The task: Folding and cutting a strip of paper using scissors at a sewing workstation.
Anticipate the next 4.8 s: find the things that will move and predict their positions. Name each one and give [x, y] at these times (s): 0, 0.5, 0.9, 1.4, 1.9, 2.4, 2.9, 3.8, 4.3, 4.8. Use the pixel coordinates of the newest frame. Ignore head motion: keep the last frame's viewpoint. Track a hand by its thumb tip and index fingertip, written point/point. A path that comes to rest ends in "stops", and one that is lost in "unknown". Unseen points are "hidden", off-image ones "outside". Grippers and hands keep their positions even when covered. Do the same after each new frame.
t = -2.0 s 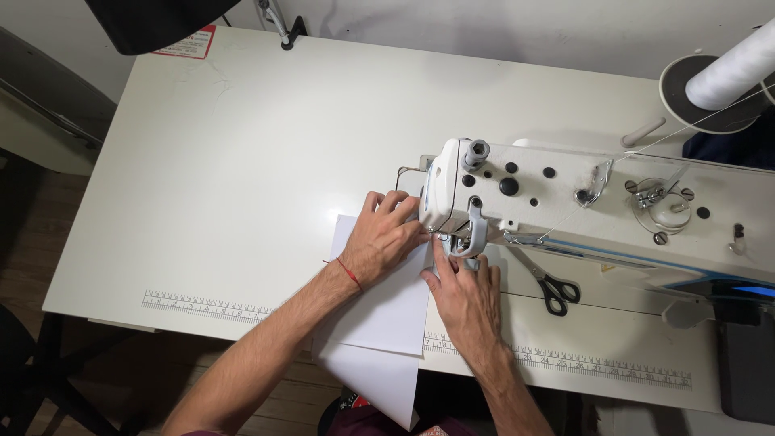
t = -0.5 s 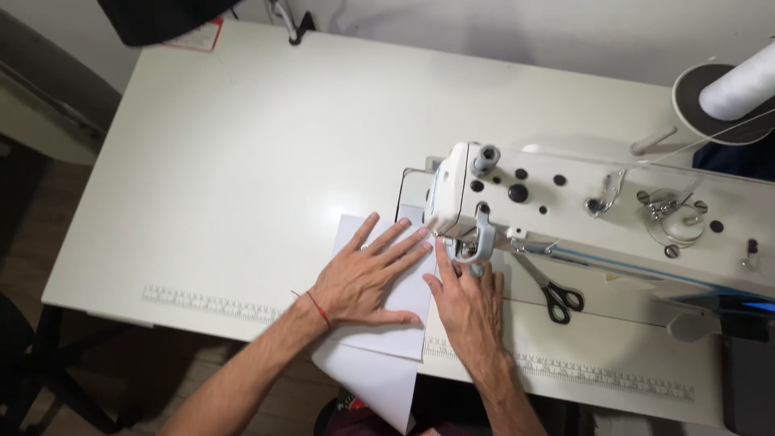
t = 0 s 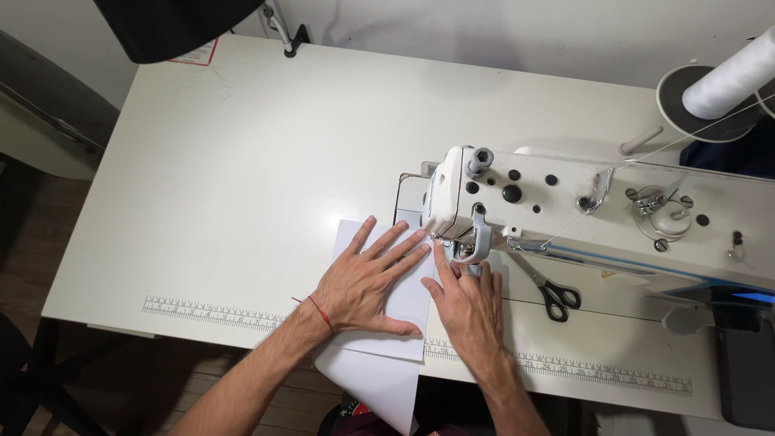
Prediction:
white paper strip with eyelets: [380, 325] [376, 328] [375, 329] [373, 331] [369, 338] [368, 338] [370, 339] [370, 330] [374, 323] [377, 310]
left hand: [419, 338]/[429, 245] [418, 339]/[427, 249] [416, 340]/[426, 250] [411, 340]/[424, 248] [413, 341]/[428, 249] [413, 340]/[425, 249] [414, 341]/[427, 251] [414, 335]/[425, 241] [418, 325]/[429, 232] [420, 311]/[428, 222]
right hand: [424, 283]/[439, 244] [449, 253]/[467, 245] [473, 253]/[473, 278] [512, 282]/[522, 262] [630, 333]/[691, 327] [628, 337]/[673, 327] [638, 331]/[649, 318] [410, 380]/[416, 349] [410, 374]/[419, 346] [410, 360]/[421, 334]

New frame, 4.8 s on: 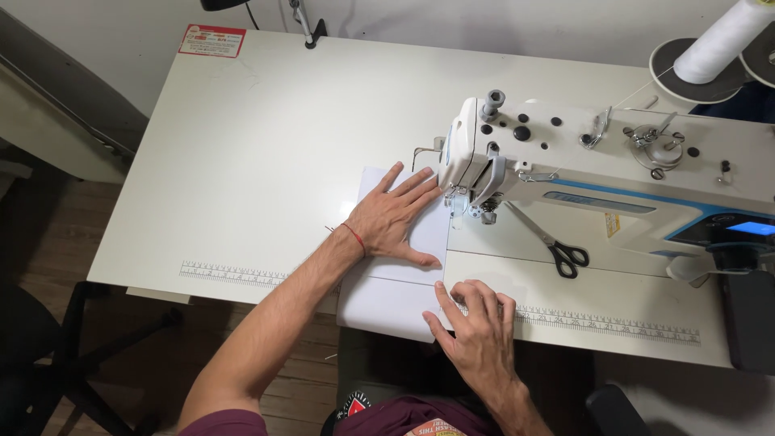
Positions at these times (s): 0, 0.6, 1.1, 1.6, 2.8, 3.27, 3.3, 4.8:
white paper strip with eyelets: [396, 269] [398, 258] [396, 246] [396, 235] [401, 228] stops
left hand: [436, 267]/[441, 187] [438, 254]/[439, 180] [440, 240]/[446, 161] [438, 237]/[445, 182] [439, 220]/[454, 147] [440, 210]/[448, 148] [440, 209]/[446, 149] [377, 150]/[365, 128]
right hand: [428, 312]/[438, 287] [423, 333]/[426, 313] [409, 305]/[427, 260] [408, 292]/[428, 250] [625, 278]/[659, 262] [630, 279]/[677, 263] [631, 279]/[678, 262] [576, 278]/[566, 265]

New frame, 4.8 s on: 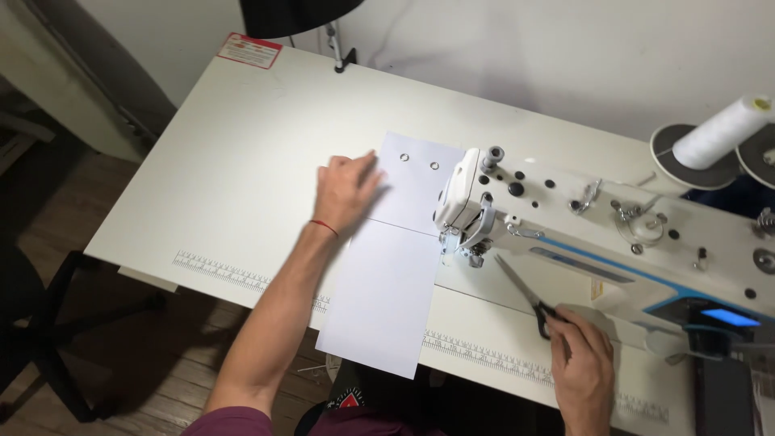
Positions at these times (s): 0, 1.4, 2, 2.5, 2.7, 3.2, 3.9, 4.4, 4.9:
white paper strip with eyelets: [391, 252] [344, 244] [306, 265] [317, 303] [304, 313] [297, 305] [284, 305] [293, 305] [299, 312]
black-handled scissors: [536, 304] [469, 344] [357, 280] [352, 266] [331, 293] [318, 281] [282, 218] [281, 233] [297, 257]
left hand: [384, 177]/[377, 154] [322, 189]/[312, 194] [279, 224]/[264, 239] [287, 275]/[267, 291] [267, 255]/[250, 222] [282, 190]/[284, 196] [281, 185]/[283, 184] [253, 137]/[264, 102] [283, 265]/[256, 226]
right hand: [555, 334]/[548, 319] [470, 342]/[455, 359] [360, 284]/[360, 316] [347, 279]/[348, 300] [317, 317]/[336, 329] [306, 304]/[329, 319] [284, 216]/[274, 249] [264, 246]/[273, 266] [272, 282]/[277, 282]

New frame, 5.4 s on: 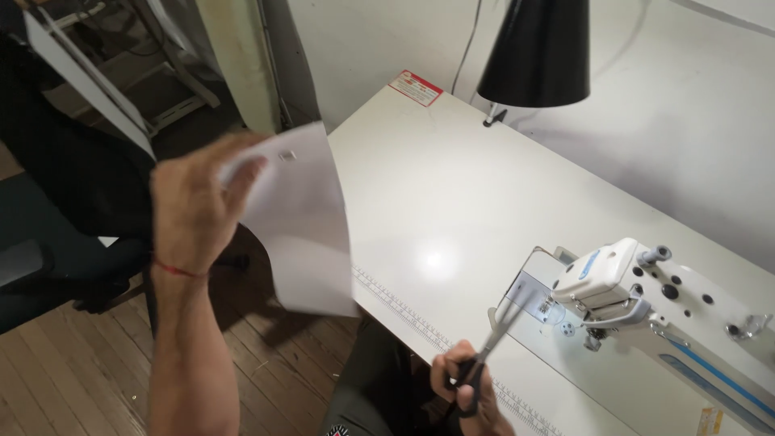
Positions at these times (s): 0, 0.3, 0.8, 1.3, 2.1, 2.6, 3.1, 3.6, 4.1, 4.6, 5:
white paper strip with eyelets: [297, 218] [316, 179] [318, 218] [328, 230] [331, 241] [334, 242] [340, 244] [345, 249] [349, 253] [353, 259] [354, 264]
black-handled scissors: [481, 356] [526, 363] [448, 376] [401, 378] [402, 374] [404, 376] [405, 371] [408, 367] [411, 365] [418, 368] [423, 370]
left hand: [264, 156]/[265, 138] [336, 259]/[354, 242] [365, 317]/[370, 287] [376, 323]/[380, 324] [374, 330]/[377, 331] [376, 334]/[380, 333] [381, 342]/[383, 340] [385, 350]/[388, 347] [390, 356]/[392, 352] [392, 364]/[396, 360] [391, 371]/[398, 368]
right hand: [465, 394]/[452, 380] [513, 395]/[492, 388] [450, 394]/[449, 417] [400, 398]/[402, 419] [395, 392]/[406, 412] [397, 394]/[407, 415] [401, 389]/[412, 410] [402, 386]/[412, 408] [406, 382]/[409, 414] [409, 389]/[415, 423] [416, 389]/[420, 412]

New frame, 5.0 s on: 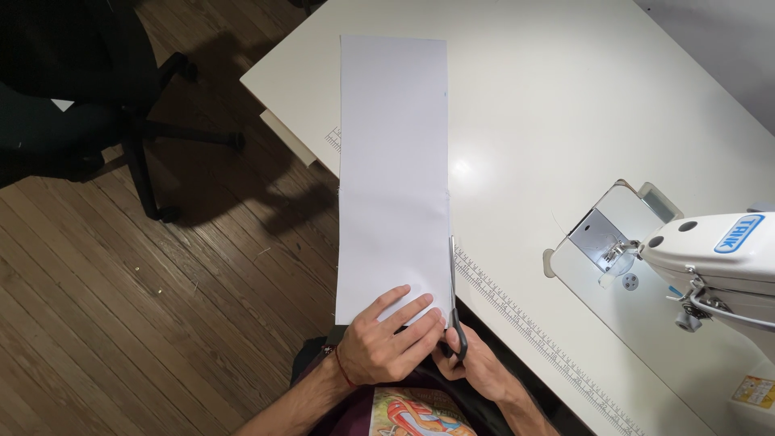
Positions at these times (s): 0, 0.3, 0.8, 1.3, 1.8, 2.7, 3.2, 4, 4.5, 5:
white paper strip with eyelets: [394, 185] [394, 190] [396, 198] [397, 207] [398, 215] [398, 232] [396, 237] [426, 204] [414, 157] [403, 162]
black-handled scissors: [454, 306] [454, 302] [454, 297] [455, 293] [456, 288] [456, 281] [455, 279] [479, 228] [468, 185] [464, 181]
left hand: [434, 330]/[440, 322] [435, 334]/[439, 328] [436, 345]/[436, 341] [435, 354]/[438, 346] [434, 362]/[440, 356] [429, 399]/[440, 380] [434, 392]/[432, 389] [456, 357]/[455, 353] [457, 292]/[457, 294] [454, 296]/[454, 296]
right hand: [445, 329]/[445, 347] [449, 326]/[445, 342] [449, 320]/[439, 335] [448, 317]/[447, 337] [446, 311]/[439, 331] [453, 302]/[436, 319] [450, 299]/[435, 314] [470, 242]/[478, 280] [454, 195]/[472, 225] [462, 194]/[476, 236]

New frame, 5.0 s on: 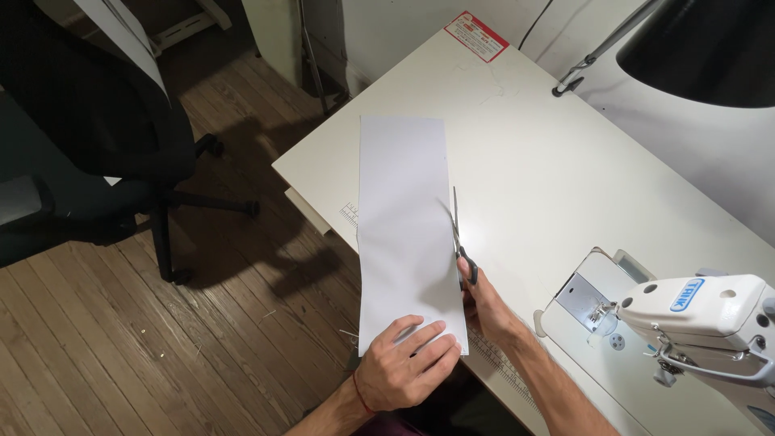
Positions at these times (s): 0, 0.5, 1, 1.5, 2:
left hand: [453, 348]/[453, 348] [451, 359]/[452, 355] [429, 346]/[428, 334] [428, 348]/[429, 340] [432, 357]/[432, 352]
right hand: [458, 259]/[472, 297] [453, 267]/[469, 299] [468, 281]/[461, 309] [457, 280]/[470, 309] [446, 271]/[460, 296]

